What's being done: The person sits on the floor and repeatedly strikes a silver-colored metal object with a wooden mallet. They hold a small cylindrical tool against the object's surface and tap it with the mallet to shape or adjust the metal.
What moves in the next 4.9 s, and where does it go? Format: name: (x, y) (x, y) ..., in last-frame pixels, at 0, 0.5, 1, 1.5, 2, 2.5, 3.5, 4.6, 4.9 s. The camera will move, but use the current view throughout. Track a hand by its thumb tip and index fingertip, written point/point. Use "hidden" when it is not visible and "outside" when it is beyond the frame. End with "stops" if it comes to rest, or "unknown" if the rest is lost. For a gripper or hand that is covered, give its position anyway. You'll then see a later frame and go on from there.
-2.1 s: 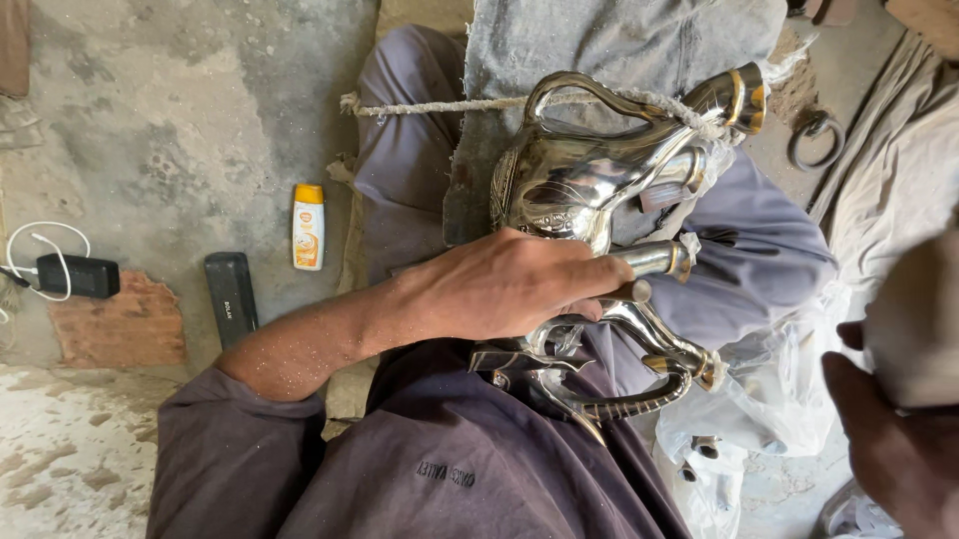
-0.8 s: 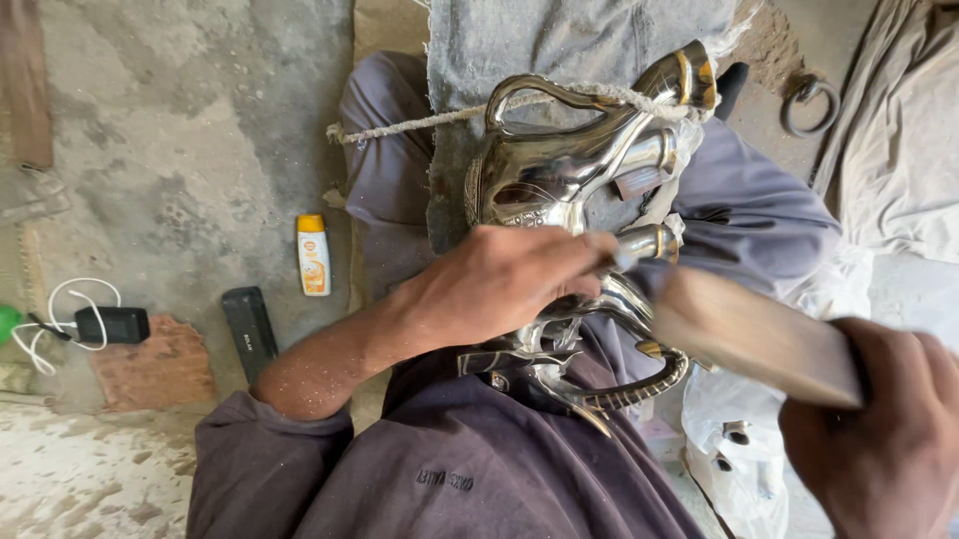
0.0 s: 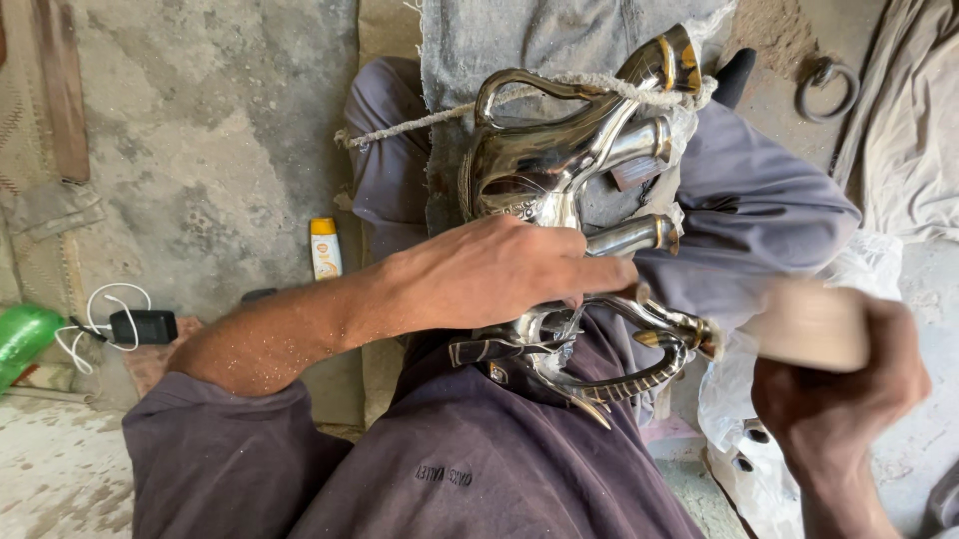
wooden mallet: (812, 326) (601, 306) (552, 323) (549, 332) (796, 292) (729, 320) (852, 391) (452, 363) (543, 331)
small cylindrical metal punch: (629, 292) hidden hidden hidden (579, 271) (602, 277) (605, 298) (469, 294) (496, 287)
left hand: (573, 282)/(634, 270) (523, 317)/(508, 265) (528, 315)/(537, 281) (533, 318)/(530, 276) (569, 303)/(588, 253) (575, 297)/(624, 257) (548, 282)/(605, 279) (516, 316)/(507, 286) (510, 319)/(507, 289)
right hand: (795, 313)/(825, 293) (699, 284)/(707, 222) (670, 287)/(668, 240) (668, 292)/(667, 243) (783, 322)/(824, 282) (787, 359)/(808, 317) (764, 375)/(819, 361) (560, 319)/(562, 216) (659, 280)/(651, 241)

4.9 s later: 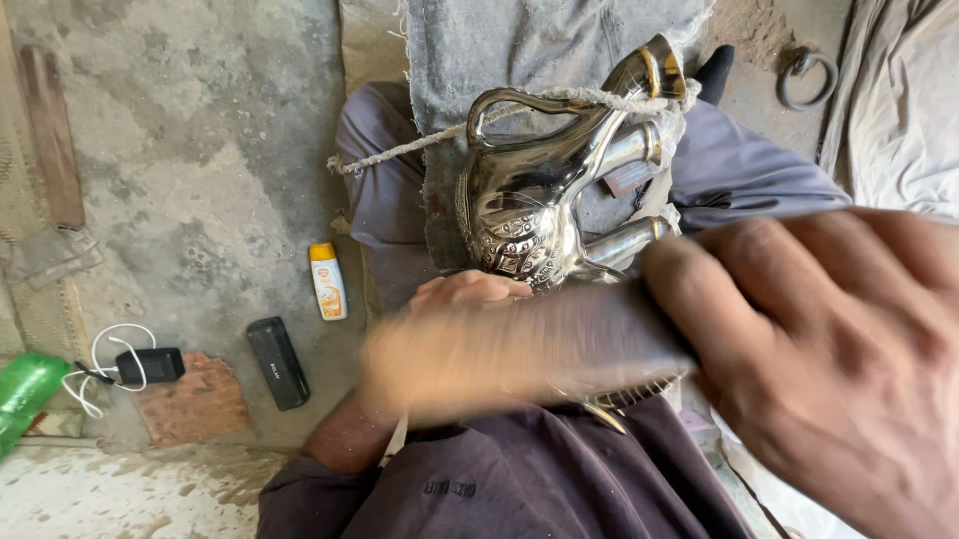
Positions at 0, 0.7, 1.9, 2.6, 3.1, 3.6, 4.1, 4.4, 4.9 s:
wooden mallet: (562, 347) (871, 301) (826, 292) (769, 223) (719, 242) (736, 240) (881, 204) (723, 246) (723, 253)
small cylindrical metal punch: (505, 301) (587, 277) (554, 247) (571, 249) (571, 251) (571, 254) (571, 256) hidden hidden
left hand: (520, 330)/(515, 301) (576, 305)/(595, 266) (576, 270)/(566, 228) (585, 273)/(583, 230) (583, 272)/(587, 237) (579, 277)/(585, 229) (584, 282)/(580, 238) (574, 282)/(576, 246) (576, 283)/(579, 241)
right hand: (671, 289)/(661, 253) (773, 330)/(821, 287) (795, 347)/(850, 308) (826, 237)/(887, 156) (835, 252)/(835, 178) (820, 259)/(814, 199) (834, 245)/(834, 177) (820, 269)/(817, 205) (823, 279)/(827, 204)

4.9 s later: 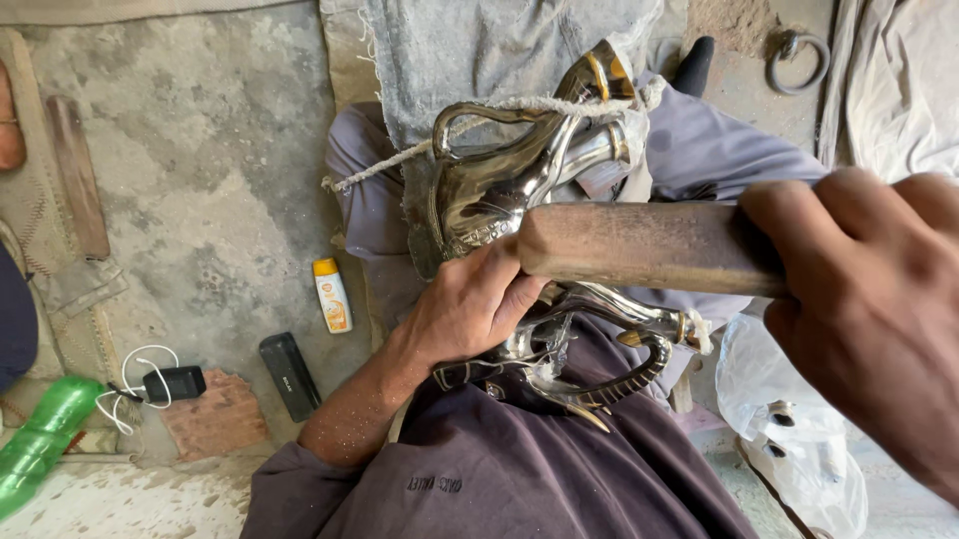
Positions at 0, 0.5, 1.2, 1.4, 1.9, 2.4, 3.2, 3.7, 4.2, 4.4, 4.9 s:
wooden mallet: (677, 247) (674, 245) (666, 244) (672, 271) (772, 281) (796, 242) (745, 280) (736, 298) (769, 251) (712, 248) (690, 275)
small cylindrical metal punch: hidden hidden hidden hidden (572, 285) (581, 277) (577, 283) (508, 254) (567, 266) (569, 270) (564, 283)
left hand: (545, 284)/(544, 243) (539, 287)/(537, 236) (543, 290)/(542, 249) (539, 292)/(540, 245) (559, 316)/(582, 269) (564, 309)/(582, 257) (564, 314)/(582, 264) (533, 279)/(529, 232) (553, 297)/(572, 248) (551, 304)/(572, 251) (546, 305)/(571, 270)
right hand: (778, 267)/(770, 192) (758, 261)/(778, 187) (749, 270)/(754, 193) (793, 317)/(769, 245) (766, 302)/(802, 245) (748, 284)/(755, 232) (743, 314)/(760, 267) (758, 303)/(780, 279) (757, 269)/(787, 237) (742, 265)/(757, 239) (738, 280)/(754, 250)

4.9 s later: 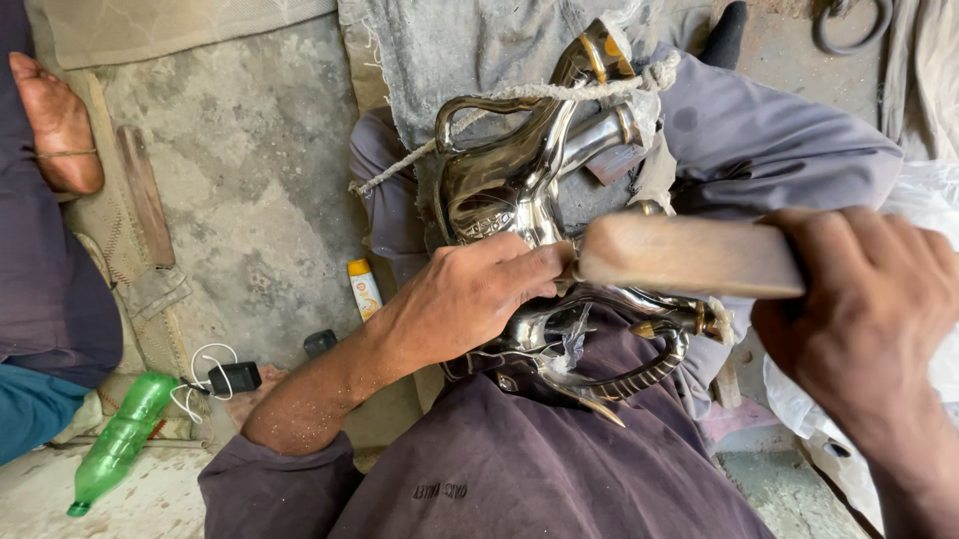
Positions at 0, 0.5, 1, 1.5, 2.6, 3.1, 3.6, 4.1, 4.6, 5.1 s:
wooden mallet: (712, 256) (706, 255) (716, 253) (720, 256) (721, 274) (883, 187) (702, 236) (690, 248) (799, 253) (709, 293)
small cylindrical metal punch: (568, 269) (563, 267) (564, 265) (566, 263) (566, 272) (541, 270) (547, 266) (539, 274) (545, 278) (537, 287)
left hand: (552, 294)/(573, 256) (555, 293)/(571, 249) (551, 295)/(572, 259) (555, 294)/(571, 242) (543, 296)/(568, 259) (541, 298)/(546, 255) (540, 296)/(552, 245) (540, 297)/(558, 249) (537, 303)/(553, 249) (528, 305)/(540, 266)
right hand: (767, 260)/(782, 225) (773, 258)/(782, 224) (779, 260)/(786, 229) (801, 257)/(813, 233) (770, 278)/(786, 250) (733, 279)/(755, 236) (728, 257)/(733, 229) (764, 263)/(763, 212) (756, 280)/(772, 231) (758, 288)/(774, 262)

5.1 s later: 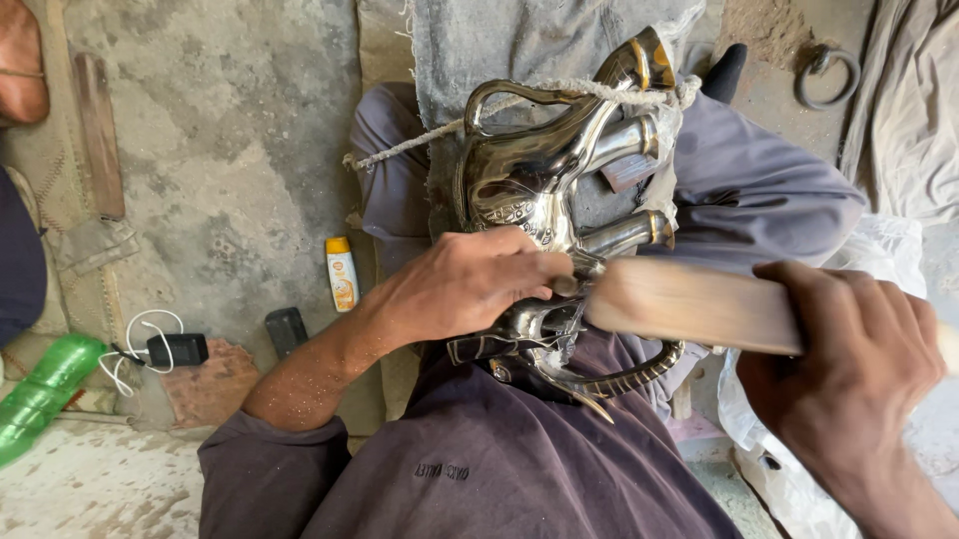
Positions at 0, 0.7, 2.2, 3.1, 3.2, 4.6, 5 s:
wooden mallet: (719, 308) (709, 248) (722, 280) (711, 264) (757, 251) (879, 268) (718, 288)
small cylindrical metal punch: (560, 284) (531, 272) (480, 241) (573, 255) (583, 249) (581, 271) (576, 276)
left hand: (546, 302)/(570, 265) (539, 298)/(540, 259) (515, 260)/(490, 231) (571, 281)/(592, 231) (569, 279)/(590, 230) (559, 298)/(583, 254) (563, 296)/(591, 260)
right hand: (763, 309)/(786, 286) (784, 256)/(773, 203) (779, 325)/(804, 250) (788, 298)/(811, 232) (782, 300)/(817, 234) (779, 315)/(822, 262) (802, 314)/(802, 260)

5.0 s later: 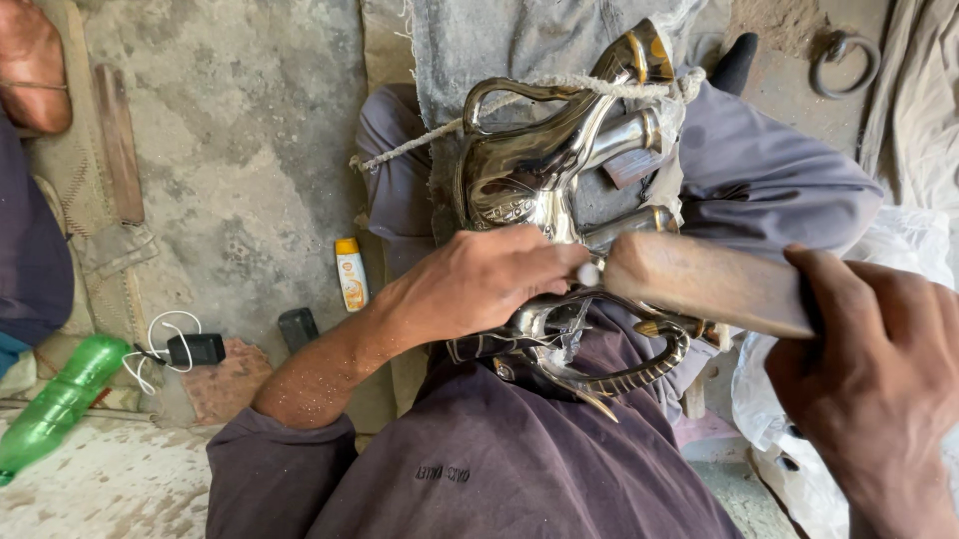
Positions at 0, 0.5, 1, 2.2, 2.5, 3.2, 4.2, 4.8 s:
wooden mallet: (727, 286) (770, 263) (822, 261) (788, 274) (780, 246) (834, 216) (745, 201) (789, 189)
small cylindrical metal punch: (578, 275) (584, 274) (588, 271) (465, 222) (529, 263) (568, 208) (591, 211) (611, 213)
left hand: (567, 296)/(594, 259) (559, 294)/(595, 242) (564, 290)/(594, 238) (498, 248)/(479, 229) (541, 296)/(535, 260) (581, 249)/(572, 187) (599, 253)/(602, 203) (599, 252)/(609, 203)
right hand: (817, 312)/(815, 256) (775, 268)/(816, 242) (777, 264)/(810, 234) (803, 283)/(834, 241) (806, 276)/(841, 239) (794, 290)/(853, 258) (834, 229)/(840, 157) (835, 240)/(845, 174)

